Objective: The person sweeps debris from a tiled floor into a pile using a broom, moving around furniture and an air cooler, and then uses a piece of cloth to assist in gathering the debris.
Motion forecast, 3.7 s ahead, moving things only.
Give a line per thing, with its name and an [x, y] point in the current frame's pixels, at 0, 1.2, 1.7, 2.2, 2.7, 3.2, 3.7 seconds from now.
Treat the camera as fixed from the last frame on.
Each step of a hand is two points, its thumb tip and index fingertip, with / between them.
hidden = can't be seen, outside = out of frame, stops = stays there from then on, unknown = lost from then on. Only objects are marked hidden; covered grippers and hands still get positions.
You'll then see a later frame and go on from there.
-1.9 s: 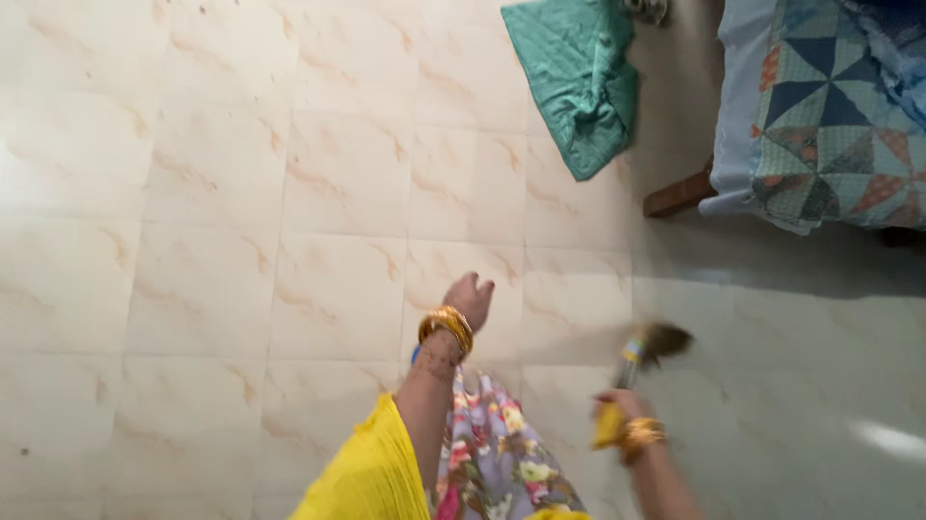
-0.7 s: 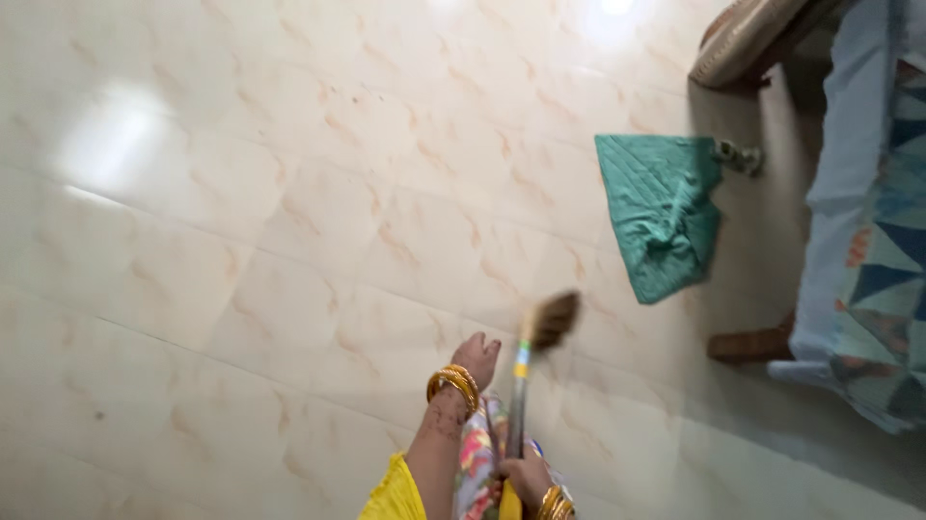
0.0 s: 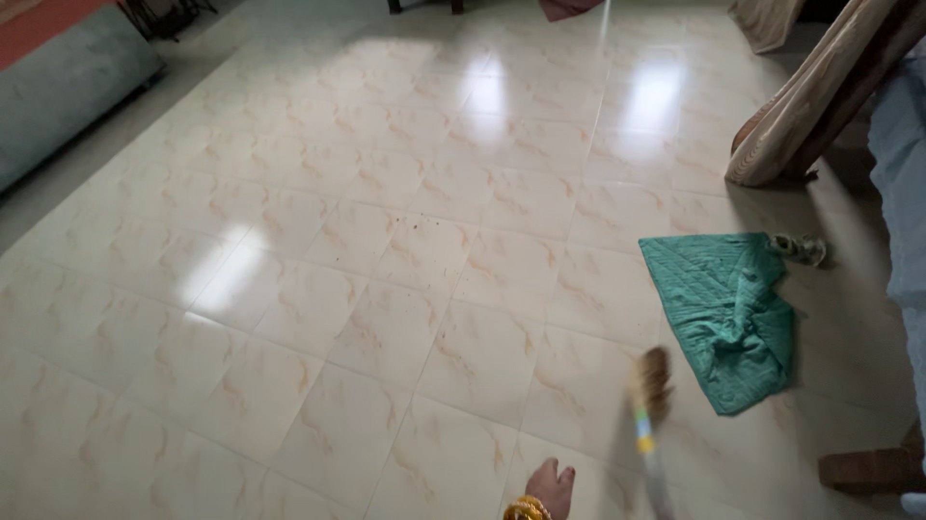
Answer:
grass broom with yellow handle: [647, 446] [568, 391] outside [629, 338] [659, 416] [583, 237] [633, 287]
left hand: [570, 467]/[554, 463] [551, 466]/[539, 461] [584, 472]/[571, 466] [579, 445]/[567, 441] [637, 408]/[621, 403] [616, 315]/[602, 324] [692, 352]/[668, 348]
right hand: [629, 508]/[633, 483] [587, 488]/[588, 473] outside [653, 434]/[655, 424] outside/[661, 491] [622, 322]/[617, 308] [723, 366]/[711, 371]

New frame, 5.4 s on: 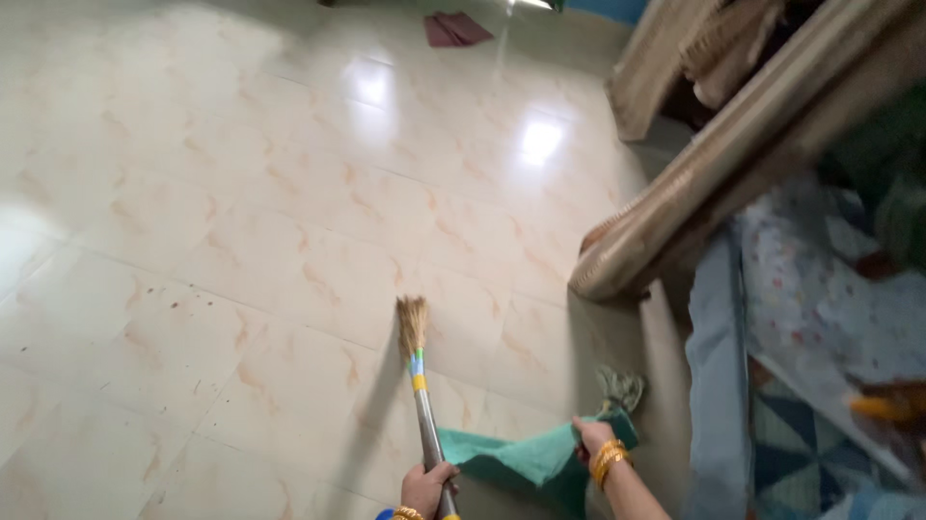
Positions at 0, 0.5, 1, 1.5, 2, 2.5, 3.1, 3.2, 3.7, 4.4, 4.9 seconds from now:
grass broom with yellow handle: [420, 386] [373, 343] [377, 314] [385, 328] [395, 407] outside outside outside outside outside outside
green quilted cloth mat: [532, 456] [532, 215] [471, 304] [489, 402] [503, 429] outside outside outside outside outside outside
left hand: [453, 463]/[452, 468] [412, 373]/[411, 388] [414, 325]/[416, 338] [417, 338]/[417, 349] [426, 425]/[425, 434] outside outside outside outside outside outside
right hand: [573, 410]/[575, 426] [604, 226]/[588, 226] [528, 211]/[524, 214] [552, 358]/[578, 347] [538, 432]/[554, 404] outside outside outside unknown

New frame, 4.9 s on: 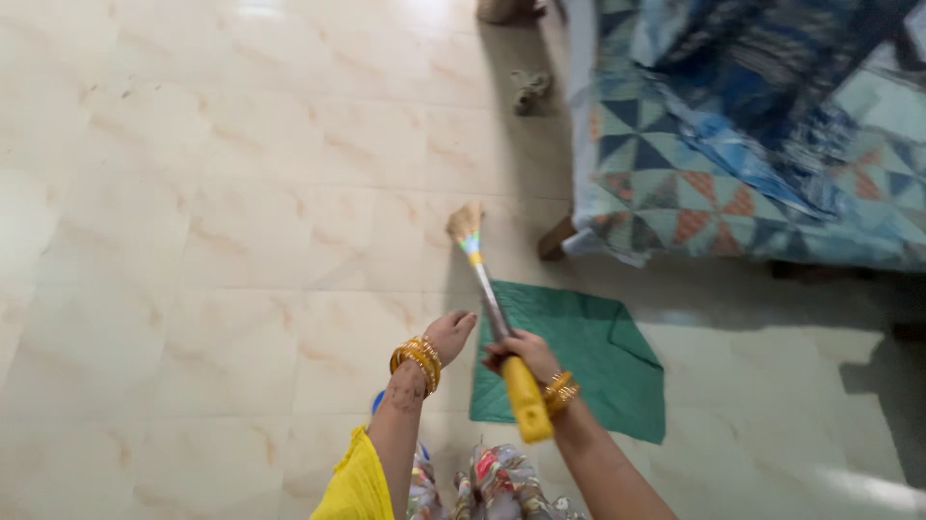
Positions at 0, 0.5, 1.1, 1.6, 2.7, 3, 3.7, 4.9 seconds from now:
grass broom with yellow handle: [479, 270] [509, 238] [414, 184] [493, 205] [389, 261] [371, 169] [365, 245] [396, 161]
left hand: [476, 319]/[471, 319] [401, 288]/[394, 289] [417, 251]/[413, 256] [418, 230]/[412, 238] [403, 253]/[395, 255] [391, 248]/[383, 250] [392, 263]/[389, 265] [397, 265]/[391, 263]
right hand: [499, 347]/[496, 341] [504, 314]/[510, 299] [477, 292]/[477, 256] [486, 270]/[497, 257] [393, 349]/[400, 330] [425, 246]/[424, 231] [386, 316]/[381, 309] [433, 249]/[435, 237]

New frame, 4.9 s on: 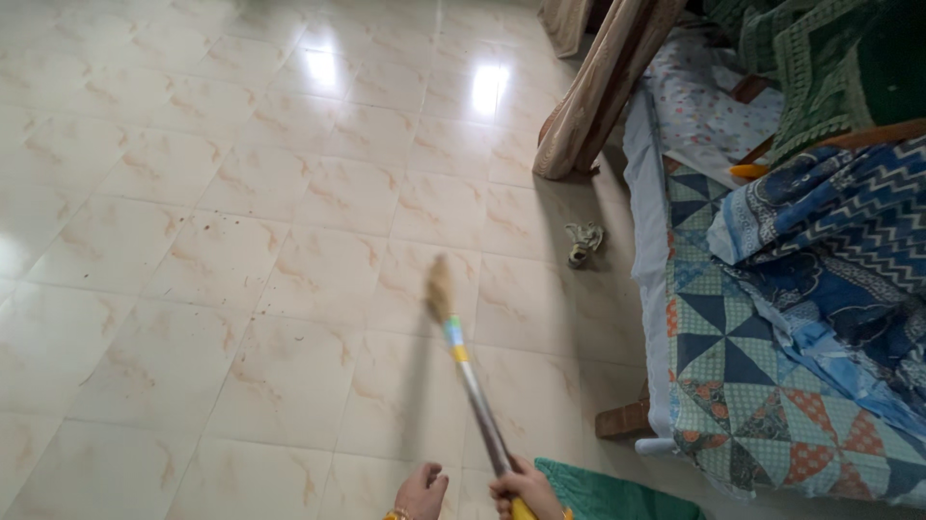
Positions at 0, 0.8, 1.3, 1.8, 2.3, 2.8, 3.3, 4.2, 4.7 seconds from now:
grass broom with yellow handle: [462, 357] [452, 352] [633, 376] [529, 323] [621, 354] [578, 303] [522, 260] [542, 234] [623, 322]
small crumpled grey rag: [583, 243] [583, 243] [583, 243] [583, 243] [583, 243] [583, 243] [583, 243] [550, 192] hidden
left hand: [446, 473]/[438, 464] [443, 488]/[432, 465] [454, 473]/[449, 467] [504, 393]/[494, 385] [471, 331]/[466, 332] [485, 343]/[482, 346] [459, 333]/[459, 336] [474, 340]/[473, 344] [486, 342]/[485, 345]
right hand: [495, 475]/[496, 452] [505, 464]/[499, 436] [615, 434]/[620, 437] [584, 437]/[582, 406] [613, 401]/[616, 404] [604, 382]/[609, 367] [570, 358]/[572, 330] [541, 282]/[545, 283] [611, 362]/[617, 367]

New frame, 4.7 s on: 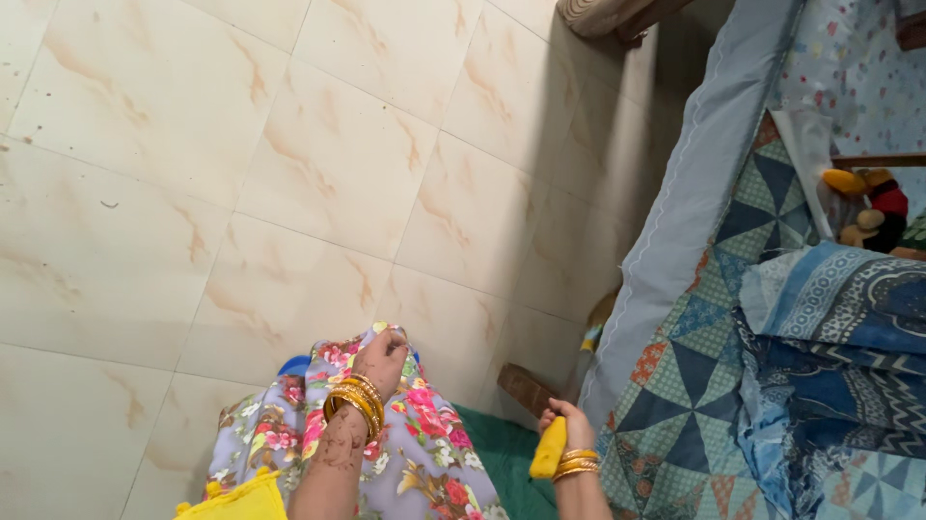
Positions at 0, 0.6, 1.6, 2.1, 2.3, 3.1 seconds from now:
grass broom with yellow handle: [587, 348] [423, 166] [396, 221] [598, 277] [547, 355] [596, 282]
left hand: [404, 347]/[402, 343] [428, 290]/[426, 289] [388, 317]/[389, 319] [369, 328]/[370, 325] [396, 335]/[394, 328] [505, 264]/[491, 250]
right hand: [553, 395]/[557, 403] [466, 328]/[470, 278] [405, 374]/[417, 329] [559, 388]/[575, 363] [500, 402]/[498, 401] [575, 411]/[578, 382]

